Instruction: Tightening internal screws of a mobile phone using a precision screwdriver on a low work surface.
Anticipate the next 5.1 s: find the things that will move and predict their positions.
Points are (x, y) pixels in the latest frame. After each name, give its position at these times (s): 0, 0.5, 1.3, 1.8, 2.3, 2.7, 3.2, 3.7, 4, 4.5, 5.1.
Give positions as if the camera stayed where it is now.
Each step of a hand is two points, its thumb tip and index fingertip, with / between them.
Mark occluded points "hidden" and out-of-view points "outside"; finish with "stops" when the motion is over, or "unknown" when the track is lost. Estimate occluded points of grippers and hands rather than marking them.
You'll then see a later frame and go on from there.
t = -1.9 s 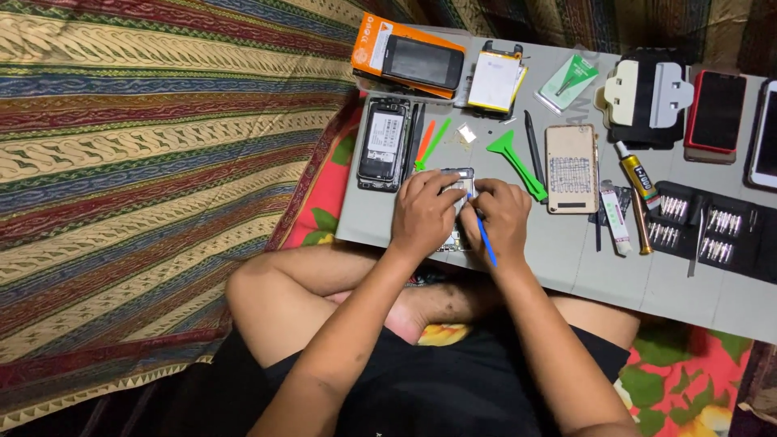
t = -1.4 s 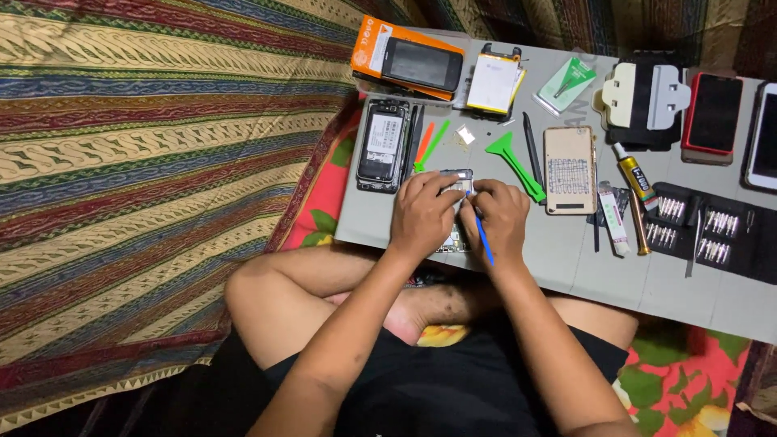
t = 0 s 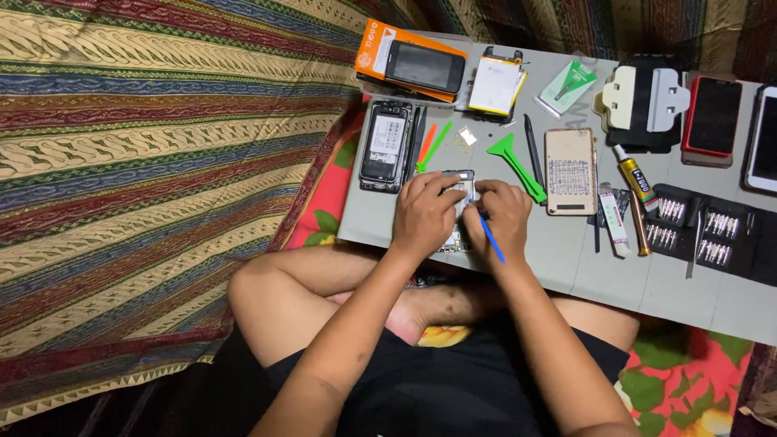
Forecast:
left hand: (450, 197)/(464, 196) (451, 199)/(465, 197) (451, 187)/(462, 180) unknown

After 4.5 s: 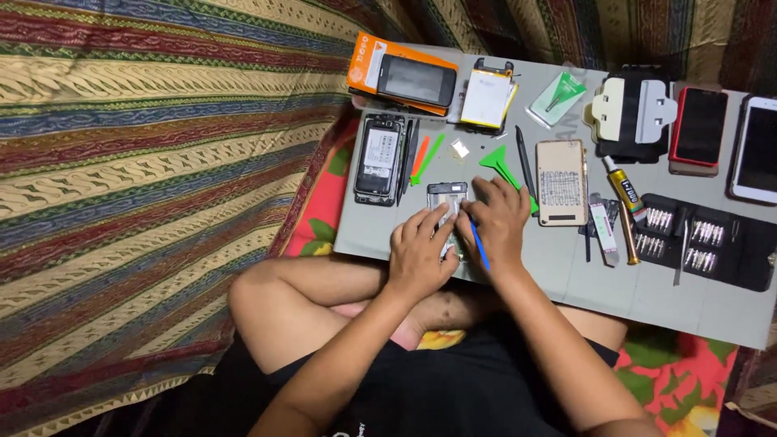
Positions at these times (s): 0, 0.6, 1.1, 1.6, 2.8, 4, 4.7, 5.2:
blue plastic pry tool: (477, 242) (480, 243) (474, 248) (478, 261) (474, 249) (472, 249) (471, 247) (471, 262)
right hand: (459, 209)/(461, 207) (459, 211)/(460, 210) (456, 220)/(462, 210) (460, 229)/(460, 219) (459, 225)/(461, 215) (459, 221)/(459, 212) (458, 222)/(458, 213) (460, 229)/(460, 221)

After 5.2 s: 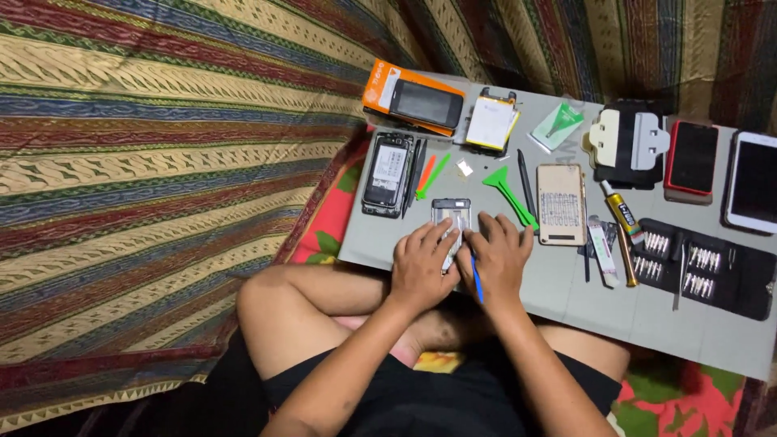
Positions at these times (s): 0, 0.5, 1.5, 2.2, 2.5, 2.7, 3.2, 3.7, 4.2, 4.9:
blue plastic pry tool: (475, 274) (472, 259) (473, 258) (477, 261) (474, 266) (474, 265) (482, 261) stops
right hand: (465, 242)/(465, 234) (463, 234)/(463, 227) (459, 231)/(463, 227) (464, 227)/(465, 222) (463, 232)/(465, 226) (462, 232)/(465, 226) (465, 227)/(472, 233) stops

